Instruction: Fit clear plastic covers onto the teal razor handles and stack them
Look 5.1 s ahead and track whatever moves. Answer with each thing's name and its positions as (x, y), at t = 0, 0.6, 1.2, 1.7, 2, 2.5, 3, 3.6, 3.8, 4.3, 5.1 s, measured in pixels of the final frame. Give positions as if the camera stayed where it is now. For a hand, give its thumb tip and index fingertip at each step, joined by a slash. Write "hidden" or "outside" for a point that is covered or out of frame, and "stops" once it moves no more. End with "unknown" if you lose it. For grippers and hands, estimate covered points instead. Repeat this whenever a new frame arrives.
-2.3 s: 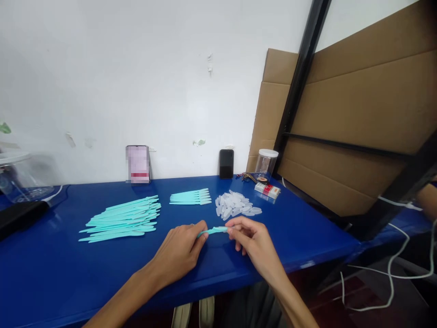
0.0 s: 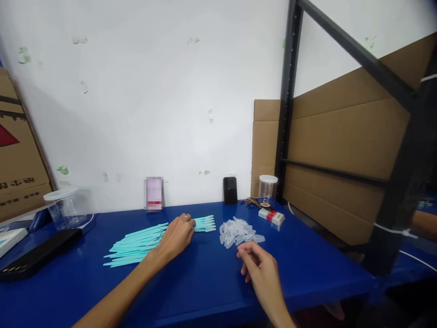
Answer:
teal razor handle: (196, 229) (201, 219) hidden hidden hidden hidden hidden hidden hidden hidden hidden
clear plastic razor cover: (208, 228) (210, 217) hidden hidden hidden hidden hidden hidden hidden hidden hidden
teal razor handle: hidden hidden hidden hidden hidden (140, 259) (173, 266) (214, 264) (215, 265) (217, 266) (216, 269)
clear plastic razor cover: hidden hidden hidden hidden hidden hidden hidden (245, 251) (242, 250) (239, 259) (230, 264)
left hand: (193, 228)/(194, 232) (202, 220)/(202, 213) (203, 219)/(202, 213) (132, 255)/(141, 250) (128, 257)/(136, 253) (128, 257)/(130, 260) (166, 270)/(169, 272) (217, 263)/(214, 272) (217, 264)/(214, 274) (217, 266)/(216, 274) (216, 273)/(219, 273)
right hand: (240, 247)/(238, 255) (239, 245)/(237, 254) (241, 244)/(239, 251) (243, 250)/(242, 250) (241, 251)/(242, 252) (238, 244)/(234, 244) (235, 241)/(229, 242) (250, 247)/(252, 252) (247, 249)/(247, 250) (241, 257)/(239, 258) (233, 260)/(235, 264)

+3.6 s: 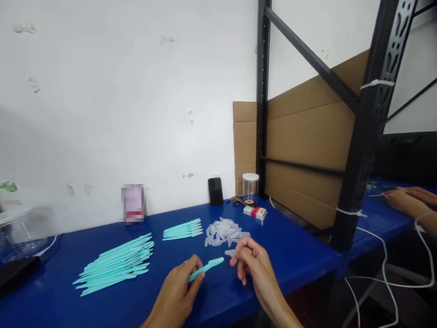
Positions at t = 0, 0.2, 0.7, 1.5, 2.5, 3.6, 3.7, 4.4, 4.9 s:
teal razor handle: (201, 271) (202, 272) (204, 273) (203, 276) (188, 227) hidden hidden hidden hidden
clear plastic razor cover: (231, 252) (228, 252) (226, 261) (217, 268) (198, 223) hidden hidden hidden hidden
left hand: (204, 269)/(201, 279) (204, 271)/(202, 282) (204, 273)/(203, 281) (204, 280)/(207, 280) (185, 228)/(187, 229) (164, 231)/(167, 235) (144, 246)/(146, 250) (107, 285)/(113, 286) (102, 284)/(109, 289)
right hand: (236, 247)/(237, 252) (233, 250)/(233, 251) (227, 259)/(226, 260) (220, 263)/(222, 267) (232, 241)/(233, 250) (232, 242)/(233, 251) (231, 244)/(232, 252) (223, 252)/(220, 254) (209, 246)/(205, 244)

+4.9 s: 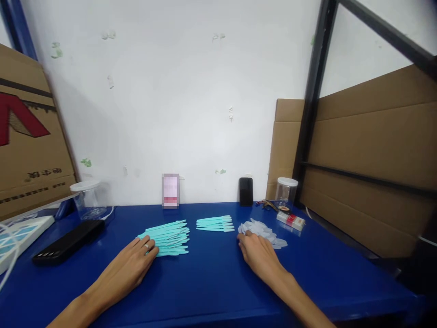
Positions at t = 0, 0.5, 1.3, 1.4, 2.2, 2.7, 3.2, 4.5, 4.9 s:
teal razor handle: (161, 253) (176, 254) (230, 259) (231, 261) (235, 262) (241, 270) (241, 272) (221, 220) (222, 221)
clear plastic razor cover: hidden (246, 259) (259, 261) (261, 261) (262, 265) (259, 268) (252, 272) (231, 220) (231, 221)
left hand: (154, 254)/(157, 259) (171, 256)/(172, 262) (228, 260)/(228, 265) (230, 261)/(230, 268) (233, 266)/(233, 271) (238, 272)/(237, 276) (237, 274)/(234, 279) (220, 221)/(218, 226) (221, 221)/(219, 225)
right hand: (245, 243)/(239, 240) (257, 265)/(253, 273) (266, 262)/(265, 267) (265, 260)/(266, 265) (263, 261)/(264, 262) (261, 264)/(264, 266) (255, 268)/(255, 272) (282, 242)/(282, 254) (282, 243)/(282, 255)

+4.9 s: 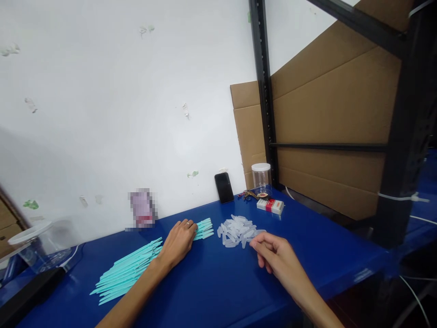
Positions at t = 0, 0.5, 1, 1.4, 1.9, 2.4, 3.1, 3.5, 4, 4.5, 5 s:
teal razor handle: hidden hidden hidden hidden (128, 288) (126, 293) (132, 295) (190, 280) (205, 283) (207, 285) (208, 286)
left hand: (196, 230)/(196, 234) (195, 228)/(194, 234) (193, 226)/(195, 232) (188, 223)/(191, 228) (107, 303)/(122, 288) (112, 303)/(126, 293) (125, 296)/(131, 302) (189, 281)/(189, 291) (201, 288)/(204, 296) (202, 289)/(206, 297) (203, 291)/(205, 300)
right hand: (251, 241)/(253, 253) (250, 239)/(253, 253) (249, 239)/(252, 253) (249, 239)/(252, 253) (243, 257)/(237, 245) (234, 273)/(234, 271) (231, 268)/(233, 268) (233, 253)/(236, 260) (230, 258)/(236, 269) stops

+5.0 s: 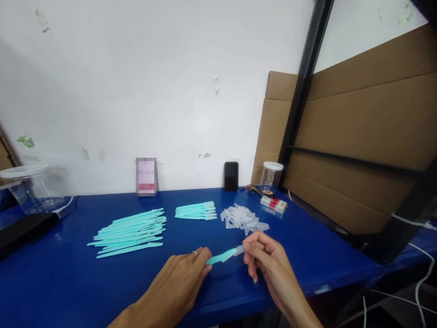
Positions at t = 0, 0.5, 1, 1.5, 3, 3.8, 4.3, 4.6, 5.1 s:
teal razor handle: (212, 261) (215, 261) (206, 245) (200, 211) (201, 209) hidden hidden hidden hidden
clear plastic razor cover: (239, 250) (235, 253) (223, 237) (212, 208) (212, 205) hidden hidden hidden hidden
teal razor handle: (130, 250) (130, 250) (130, 250) (130, 250) (130, 250) (130, 250) (130, 250) (125, 255) (149, 264)
left hand: (209, 264)/(208, 272) (209, 267)/(212, 269) (201, 249)/(203, 249) (200, 210)/(199, 215) (201, 211)/(200, 217) (231, 225)/(231, 224) (145, 239)/(149, 239) (120, 258)/(128, 254) (141, 266)/(144, 270)
right hand: (242, 240)/(246, 250) (240, 245)/(240, 249) (254, 234)/(254, 241) (259, 229)/(258, 240) (262, 227)/(261, 237) (266, 227)/(264, 236) (265, 230)/(263, 237) (264, 233)/(263, 239) (258, 232)/(257, 240)

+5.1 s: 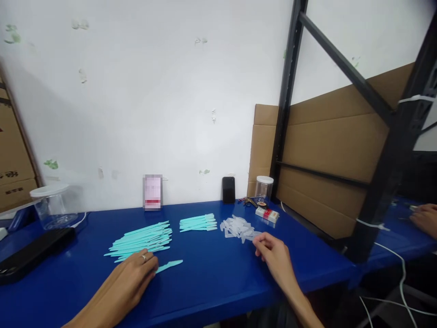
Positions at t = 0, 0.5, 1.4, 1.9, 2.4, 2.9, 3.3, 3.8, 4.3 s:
teal razor handle: (160, 269) (199, 256) (199, 256) (205, 256) (208, 255) (207, 259) (212, 262) (214, 266) (201, 228)
clear plastic razor cover: hidden hidden (228, 213) (232, 256) (231, 249) (228, 254) (227, 261) (228, 264) (213, 227)
left hand: (154, 270)/(156, 274) (195, 256)/(200, 260) (196, 254)/(201, 260) (201, 254)/(205, 261) (204, 256)/(207, 261) (203, 259)/(207, 264) (207, 263)/(212, 269) (210, 270)/(215, 271) (195, 230)/(200, 231)
right hand: (252, 238)/(252, 246) (223, 228)/(223, 224) (225, 211)/(226, 212) (227, 247)/(228, 249) (230, 253)/(229, 250) (226, 256)/(228, 254) (223, 265)/(225, 262) (225, 264)/(225, 263) (248, 241)/(248, 247)

